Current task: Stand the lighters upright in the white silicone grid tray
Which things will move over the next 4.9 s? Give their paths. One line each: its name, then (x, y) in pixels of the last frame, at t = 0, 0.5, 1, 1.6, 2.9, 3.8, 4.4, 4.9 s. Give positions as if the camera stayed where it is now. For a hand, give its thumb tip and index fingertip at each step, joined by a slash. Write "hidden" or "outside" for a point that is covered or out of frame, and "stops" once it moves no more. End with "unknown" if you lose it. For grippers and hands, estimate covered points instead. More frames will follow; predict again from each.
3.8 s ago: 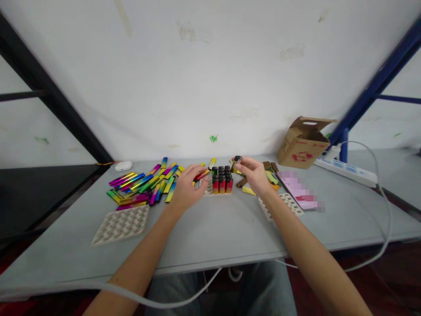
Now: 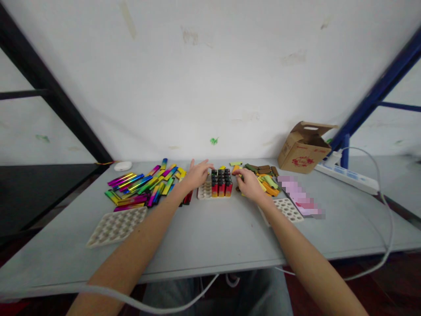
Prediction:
shiny gold gradient lighter: (220, 168) (221, 167) (222, 168) (247, 156) (250, 171) (242, 172) stops
left hand: (205, 171)/(214, 170) (201, 188)/(206, 184) (204, 191)/(210, 188) (205, 190)/(209, 188) (206, 190)/(209, 187) (207, 192)/(208, 181) (208, 196)/(209, 183) (208, 198)/(210, 183)
right hand: (238, 177)/(232, 175) (229, 168)/(217, 166) (226, 174)/(219, 172) (242, 159)/(243, 158) (251, 161)/(252, 175) (241, 165)/(244, 176) (241, 166)/(244, 179) (245, 162)/(244, 177)

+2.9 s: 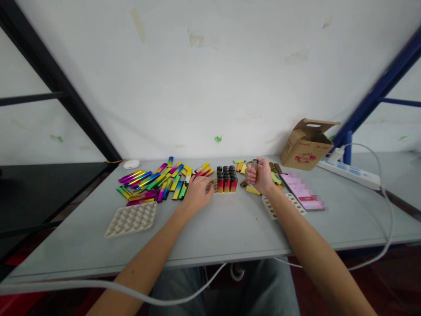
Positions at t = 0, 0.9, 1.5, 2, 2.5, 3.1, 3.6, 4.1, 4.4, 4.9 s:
shiny gold gradient lighter: (255, 167) (247, 168) (247, 169) (248, 168) (248, 164) (239, 169) (225, 174) (211, 165) (217, 171) (217, 179)
left hand: (212, 186)/(215, 184) (213, 188)/(214, 178) (214, 192)/(215, 180) (214, 194)/(216, 180) (216, 194)/(217, 181) (220, 193)/(219, 175) (224, 180)/(224, 174) (213, 168)/(212, 169) (218, 173)/(217, 172) (216, 180)/(219, 178)
right hand: (256, 157)/(257, 171) (246, 162)/(249, 173) (246, 162)/(249, 175) (250, 158)/(249, 173) (248, 159)/(244, 158) (238, 169)/(239, 167) (226, 177)/(227, 175) (241, 163)/(238, 166) stops

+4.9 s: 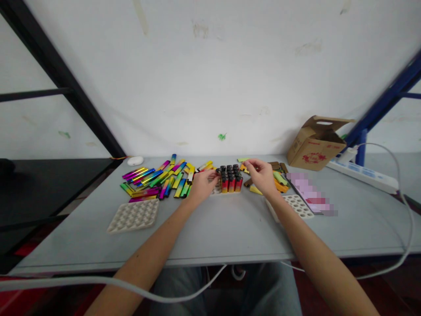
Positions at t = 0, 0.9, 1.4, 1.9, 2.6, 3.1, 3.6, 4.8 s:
red gradient lighter with black top: hidden hidden hidden hidden (198, 173) (200, 173) (203, 170) (265, 163)
left hand: (218, 178)/(222, 176) (217, 175)/(221, 167) (220, 196)/(215, 169) (217, 195)/(216, 173) (200, 175)/(203, 169) (202, 174)/(204, 171) (201, 170)/(202, 161) (204, 167)/(207, 167)
right hand: (245, 162)/(243, 166) (247, 162)/(244, 165) (238, 181)/(239, 161) (235, 196)/(234, 168) (238, 193)/(237, 169) (242, 171)/(238, 165) (243, 170)/(240, 163) (277, 149)/(261, 164)

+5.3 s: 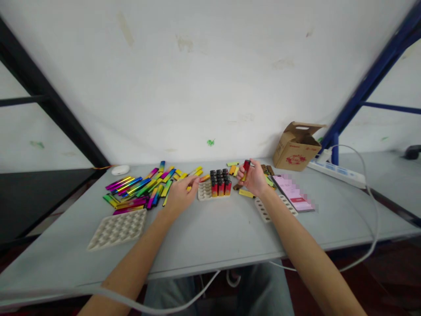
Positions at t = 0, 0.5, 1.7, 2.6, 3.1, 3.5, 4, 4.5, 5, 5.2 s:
red gradient lighter with black top: (245, 170) (248, 170) (243, 172) (246, 176) (243, 175) (243, 176) (246, 171) (241, 176) (231, 183) (231, 184)
left hand: (198, 180)/(200, 178) (200, 182)/(202, 183) (200, 182)/(202, 185) (201, 182)/(202, 186) (201, 183)/(203, 185) (200, 182)/(202, 185) (196, 178)/(199, 176) (226, 187)/(229, 186) stops
right hand: (249, 158)/(245, 171) (250, 161)/(250, 174) (241, 167)/(241, 175) (247, 167)/(244, 181) (246, 166)/(243, 180) (248, 169)/(243, 182) (250, 158)/(243, 174) (241, 162)/(241, 181) (235, 180)/(226, 189) (236, 181)/(227, 190)

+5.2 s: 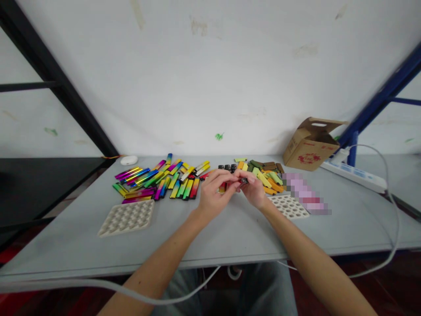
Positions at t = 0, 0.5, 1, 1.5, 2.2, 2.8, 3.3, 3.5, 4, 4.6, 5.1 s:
red gradient lighter with black top: (242, 180) (241, 180) (239, 180) (250, 172) (252, 168) (255, 168) (250, 172) stops
left hand: (238, 182)/(237, 182) (239, 182)/(236, 183) (236, 181)/(235, 186) (234, 179)/(231, 177) (210, 170)/(217, 174) (210, 170)/(217, 178) (210, 171)/(217, 179) (208, 171)/(215, 179) (204, 170)/(213, 179) stops
right hand: (248, 176)/(236, 185) (245, 177)/(233, 187) (244, 176)/(229, 189) (255, 161)/(249, 181) (250, 163)/(251, 173) (253, 160)/(255, 173) (255, 169)/(252, 180) (252, 168)/(253, 181) (253, 164)/(252, 177) (254, 165)/(252, 177) (258, 163)/(251, 177)

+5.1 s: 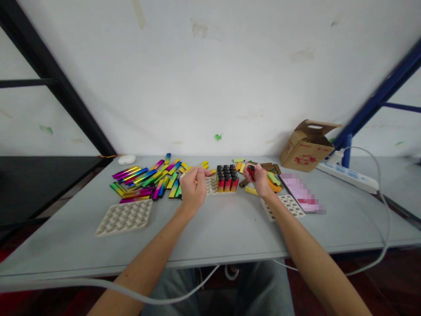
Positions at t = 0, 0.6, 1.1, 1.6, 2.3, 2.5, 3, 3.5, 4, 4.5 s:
red gradient lighter with black top: (251, 172) (244, 165) (230, 175) (202, 166) (209, 172) (210, 173) stops
left hand: (201, 169)/(209, 177) (217, 176)/(219, 180) (231, 183)/(230, 180) (206, 173)/(206, 171) (210, 177)/(209, 177) (211, 177)/(210, 178) (211, 177)/(212, 179) (208, 176)/(210, 173) (196, 174)/(198, 171) (201, 179)/(201, 176)
right hand: (256, 163)/(249, 177) (243, 166)/(240, 161) (229, 181)/(229, 178) (245, 161)/(241, 168) (243, 164)/(240, 171) (243, 163)/(239, 171) (247, 163)/(242, 166) (249, 171)/(243, 168) (243, 173)/(240, 171) (242, 173)/(240, 171)

